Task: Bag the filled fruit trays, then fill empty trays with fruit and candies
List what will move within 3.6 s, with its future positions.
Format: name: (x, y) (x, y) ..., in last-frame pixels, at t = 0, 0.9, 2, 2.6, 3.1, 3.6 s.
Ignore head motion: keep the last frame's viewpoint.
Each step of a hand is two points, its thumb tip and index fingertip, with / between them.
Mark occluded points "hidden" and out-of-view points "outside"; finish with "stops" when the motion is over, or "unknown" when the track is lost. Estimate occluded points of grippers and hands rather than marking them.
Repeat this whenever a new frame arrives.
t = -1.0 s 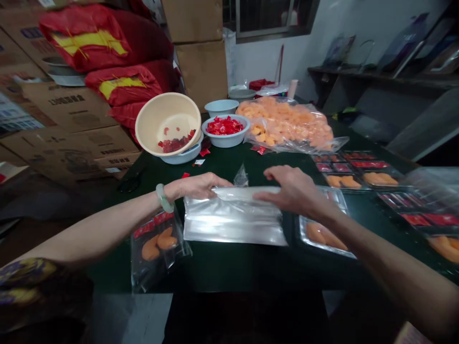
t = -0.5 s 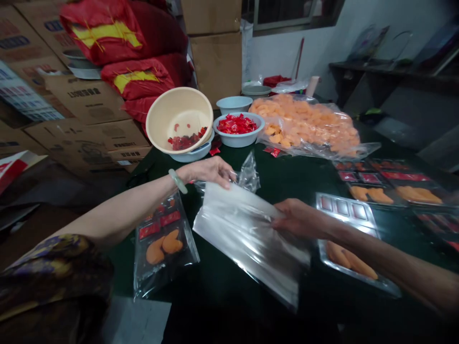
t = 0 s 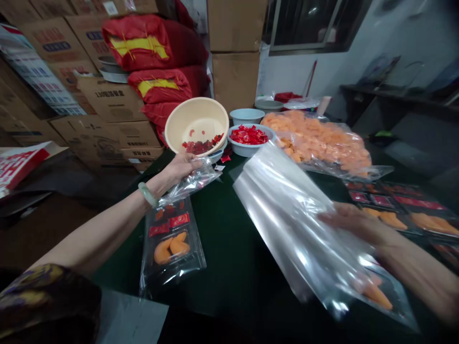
stack of clear plastic bags: (298, 225) (265, 213) (299, 207) (265, 207) stops
single clear plastic bag: (194, 182) (210, 190) stops
left hand: (205, 164)/(203, 167) (267, 218)/(252, 221) (262, 197)/(266, 192) (251, 215)/(252, 209) (256, 207)/(255, 208) unknown
right hand: (313, 216)/(319, 222) (278, 223)/(281, 222) (312, 187)/(309, 189) (257, 223)/(270, 226) (263, 216)/(278, 227) (259, 222)/(270, 235)

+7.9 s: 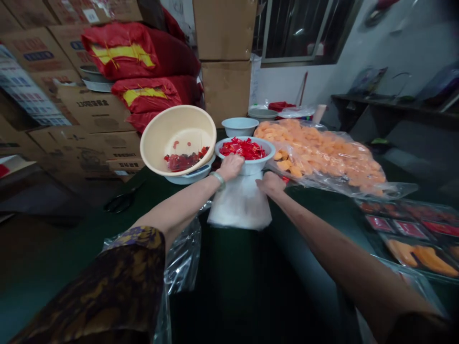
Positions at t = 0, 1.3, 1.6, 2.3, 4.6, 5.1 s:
single clear plastic bag: (184, 253) (184, 253) (152, 297) hidden hidden hidden
left hand: (238, 164)/(239, 166) (146, 240)/(147, 243) (127, 260)/(124, 234) unknown

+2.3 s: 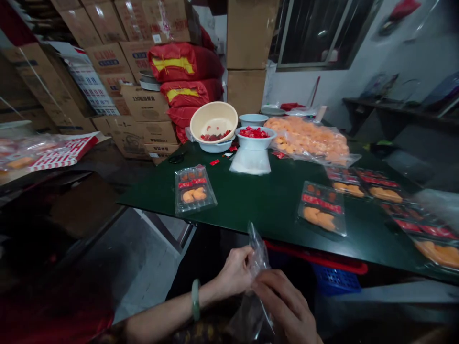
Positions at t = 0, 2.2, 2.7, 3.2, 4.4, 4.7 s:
single clear plastic bag: (256, 282) (261, 286) (271, 290) (302, 299) (248, 210) (240, 208)
right hand: (269, 307)/(256, 287) (269, 285)/(266, 300) (294, 284)/(286, 275) (336, 290)/(351, 268) (265, 216)/(261, 194) (239, 195)/(252, 182)

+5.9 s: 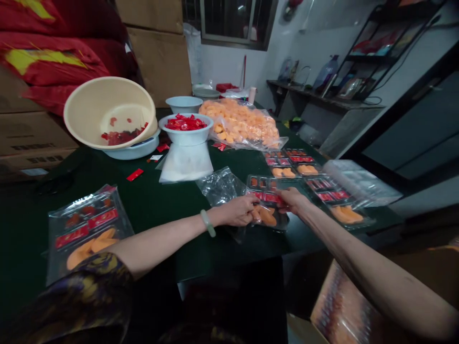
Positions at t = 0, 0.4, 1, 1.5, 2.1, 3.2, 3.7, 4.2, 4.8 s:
single clear plastic bag: (224, 194) (224, 194) (227, 199) (228, 201) (248, 207) (221, 235) (217, 236) (221, 219) (211, 214)
clear tray of fruit and candies: (265, 203) (276, 202) (268, 309) (270, 312) (266, 296) (230, 320) (225, 266) (225, 231) (214, 212)
left hand: (252, 215)/(259, 219) (237, 215)/(241, 214) (248, 220)/(237, 225) (251, 229)/(247, 228) (231, 226)/(232, 228) (193, 296)/(201, 298) (188, 284)/(190, 298) (203, 255)/(204, 267) (202, 261)/(205, 259)
right hand: (273, 190)/(275, 193) (286, 189)/(289, 190) (261, 269)/(257, 254) (264, 274)/(255, 245) (270, 263)/(265, 237) (250, 281)/(255, 281) (243, 283)/(255, 261) (234, 272)/(231, 249) (222, 241)/(218, 237)

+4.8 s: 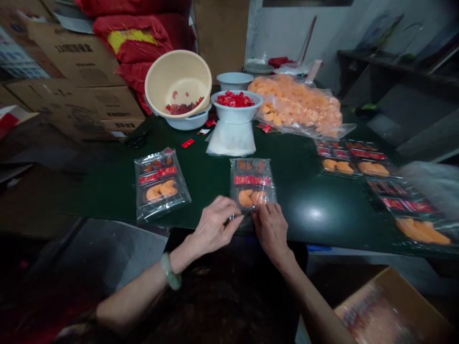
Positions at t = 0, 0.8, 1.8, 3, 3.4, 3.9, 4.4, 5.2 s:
single clear plastic bag: (252, 185) (247, 194) (236, 202) hidden hidden hidden hidden hidden
bagged fruit tray: (161, 183) (162, 183) (192, 164) (160, 178) stops
clear tray of fruit and candies: (252, 186) (250, 192) (240, 199) (176, 194) stops
clear tray of fruit and candies: (335, 158) (335, 158) (335, 158) (330, 153) (320, 156) (289, 182) (292, 198) (256, 199)
left hand: (242, 219)/(244, 219) (150, 189)/(125, 182) (188, 161)/(185, 160) unknown
right hand: (257, 211)/(254, 208) (247, 216)/(246, 195) (239, 223)/(235, 202) (332, 149)/(334, 143) (323, 151)/(327, 152) (300, 169)/(301, 171) (293, 181)/(296, 182) (252, 177)/(254, 178)

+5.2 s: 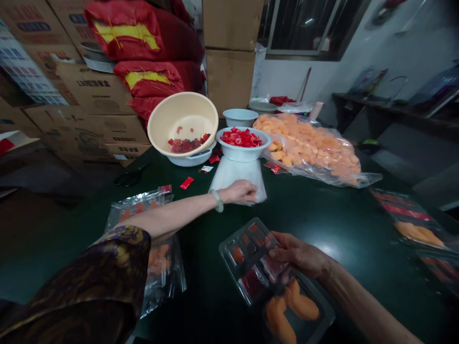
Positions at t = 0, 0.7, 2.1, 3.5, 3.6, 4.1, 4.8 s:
clear tray of fruit and candies: (273, 282) (279, 281) (249, 233) (250, 227) (252, 224) (255, 218) (242, 227)
left hand: (257, 199)/(251, 196) (234, 187)/(232, 189) (243, 182)/(233, 185) (240, 183)/(235, 187) (236, 182)/(231, 188) (231, 180)/(230, 184) (219, 190)/(215, 196)
right hand: (270, 255)/(269, 249) (276, 255)/(273, 250) (249, 213)/(247, 210) (249, 208)/(247, 203) (252, 207)/(252, 198) (255, 202)/(256, 184) (247, 210)/(252, 198)

